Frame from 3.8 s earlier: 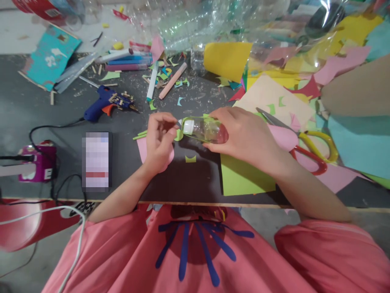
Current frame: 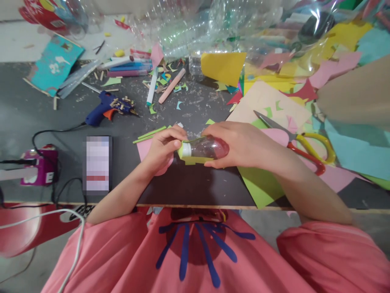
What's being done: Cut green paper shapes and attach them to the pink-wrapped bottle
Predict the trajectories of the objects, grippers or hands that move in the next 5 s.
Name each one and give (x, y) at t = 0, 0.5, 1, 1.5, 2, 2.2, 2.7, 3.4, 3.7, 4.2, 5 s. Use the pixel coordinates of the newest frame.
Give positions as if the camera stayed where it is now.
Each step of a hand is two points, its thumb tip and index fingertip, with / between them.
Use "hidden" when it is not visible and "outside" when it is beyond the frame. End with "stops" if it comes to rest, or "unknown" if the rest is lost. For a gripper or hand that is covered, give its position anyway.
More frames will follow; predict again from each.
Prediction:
clear plastic bottle wrapped in pink paper: (219, 148) (219, 148) (221, 144) (222, 141) (223, 138) (222, 138) (218, 134) (213, 134) (213, 134) (213, 133) (211, 136)
wide green paper strip: (188, 159) (188, 159) (186, 153) (186, 150) (186, 146) (185, 146) (191, 139) (193, 139) (193, 139) (191, 138) (189, 124)
left hand: (182, 143)/(183, 144) (181, 141)/(179, 144) (179, 138)/(179, 139) (179, 134)/(178, 137) (178, 132)/(178, 132) (178, 133)/(178, 132) (183, 140)/(185, 116) (185, 150)/(192, 117) (186, 149)/(193, 117) (185, 149)/(183, 114) (185, 130)/(179, 134)
right hand: (205, 162)/(202, 142) (204, 162)/(202, 144) (205, 158)/(202, 139) (205, 155)/(203, 135) (204, 152)/(204, 132) (204, 152)/(204, 132) (207, 143)/(208, 125) (205, 142)/(207, 125) (204, 142)/(206, 124) (203, 141)/(206, 122) (204, 144)/(205, 127)

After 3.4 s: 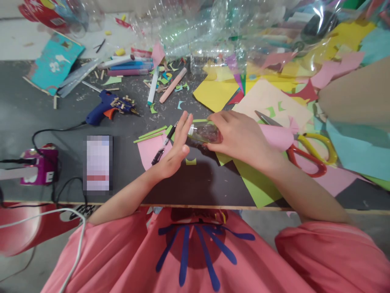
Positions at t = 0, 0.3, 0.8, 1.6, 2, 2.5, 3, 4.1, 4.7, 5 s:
clear plastic bottle wrapped in pink paper: (214, 134) (214, 134) (214, 133) (213, 136) (213, 136) (211, 138) (208, 141) (212, 138) stops
wide green paper strip: (194, 139) (194, 139) (192, 137) (191, 124) (191, 124) (191, 127) (191, 130) (192, 125) stops
left hand: (187, 150)/(194, 117) (188, 149)/(195, 116) (187, 149)/(185, 113) (186, 130)/(180, 134) (188, 130)/(179, 136) (188, 134)/(176, 136) (184, 139)/(179, 133) (190, 133)/(177, 131) (189, 136)/(174, 139) (190, 133)/(180, 124)

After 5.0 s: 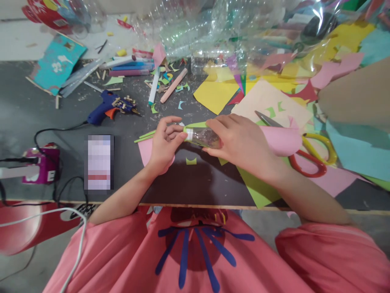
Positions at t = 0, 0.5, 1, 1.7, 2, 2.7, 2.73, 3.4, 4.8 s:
wide green paper strip: (192, 125) (192, 128) (192, 129) (192, 127) (192, 127) (192, 126) (192, 126) (193, 128) (188, 136)
left hand: (190, 133)/(180, 123) (190, 134)/(183, 131) (190, 132)/(182, 135) (188, 131)/(185, 128) (189, 131)/(186, 129) (189, 131)/(185, 130) (189, 131)/(185, 130) (192, 132)/(187, 131) (190, 138)/(181, 135)

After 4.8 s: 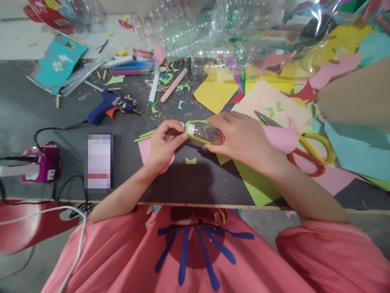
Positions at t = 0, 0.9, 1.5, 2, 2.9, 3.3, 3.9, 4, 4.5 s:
clear plastic bottle wrapped in pink paper: (214, 134) (219, 140) (276, 81) (262, 94) stops
wide green paper strip: (188, 135) (194, 130) (204, 163) (201, 145) (201, 139) (202, 137) (206, 139) stops
black pen: hidden hidden (164, 143) (164, 143) (256, 100) (239, 129) (237, 134) (249, 135) (234, 130)
left hand: (190, 137)/(181, 134) (190, 139)/(190, 133) (200, 160)/(207, 163) (196, 152)/(201, 139) (195, 146)/(200, 133) (198, 149)/(201, 125) (205, 151)/(205, 127) (205, 151)/(203, 127) (206, 152)/(202, 127)
right hand: (205, 144)/(208, 127) (213, 150)/(211, 131) (245, 94)/(240, 72) (190, 129)/(180, 123) (216, 114)/(225, 113) (211, 128)/(208, 128) (222, 122)/(218, 118) (227, 120)/(217, 122) (204, 127)/(213, 139)

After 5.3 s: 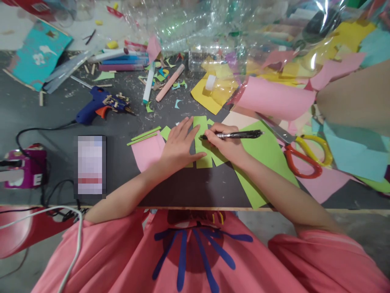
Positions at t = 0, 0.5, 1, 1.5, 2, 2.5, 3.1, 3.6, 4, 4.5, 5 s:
black pen: (232, 135) (232, 136) (229, 137) (230, 133) (230, 133) (231, 135) (237, 133) (238, 131) stops
right hand: (203, 131)/(214, 143) (202, 134)/(212, 144) (202, 137)/(211, 146) (204, 137)/(212, 145) (204, 137)/(212, 146) (204, 133)/(214, 143) (207, 128)/(219, 140) (211, 128)/(221, 140) (213, 128)/(222, 139) (212, 129)/(223, 140) (213, 131)/(226, 140)

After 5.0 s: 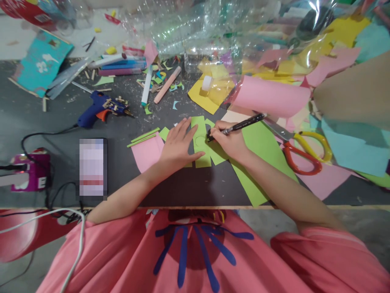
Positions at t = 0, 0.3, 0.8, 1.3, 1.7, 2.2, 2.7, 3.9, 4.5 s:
wide green paper strip: (200, 142) (200, 142) (200, 142) (200, 142) (200, 142) (200, 142) (200, 142) (196, 134) (197, 135)
black pen: (235, 128) (234, 130) (230, 132) (229, 134) (232, 130) (232, 131) (233, 130) (234, 136) (232, 143)
right hand: (211, 130)/(223, 139) (208, 134)/(218, 143) (205, 137)/(215, 145) (205, 137)/(216, 144) (208, 135)/(219, 142) (208, 136)/(218, 143) (209, 135)/(220, 141) (211, 127)/(205, 126) (208, 133)/(201, 131)

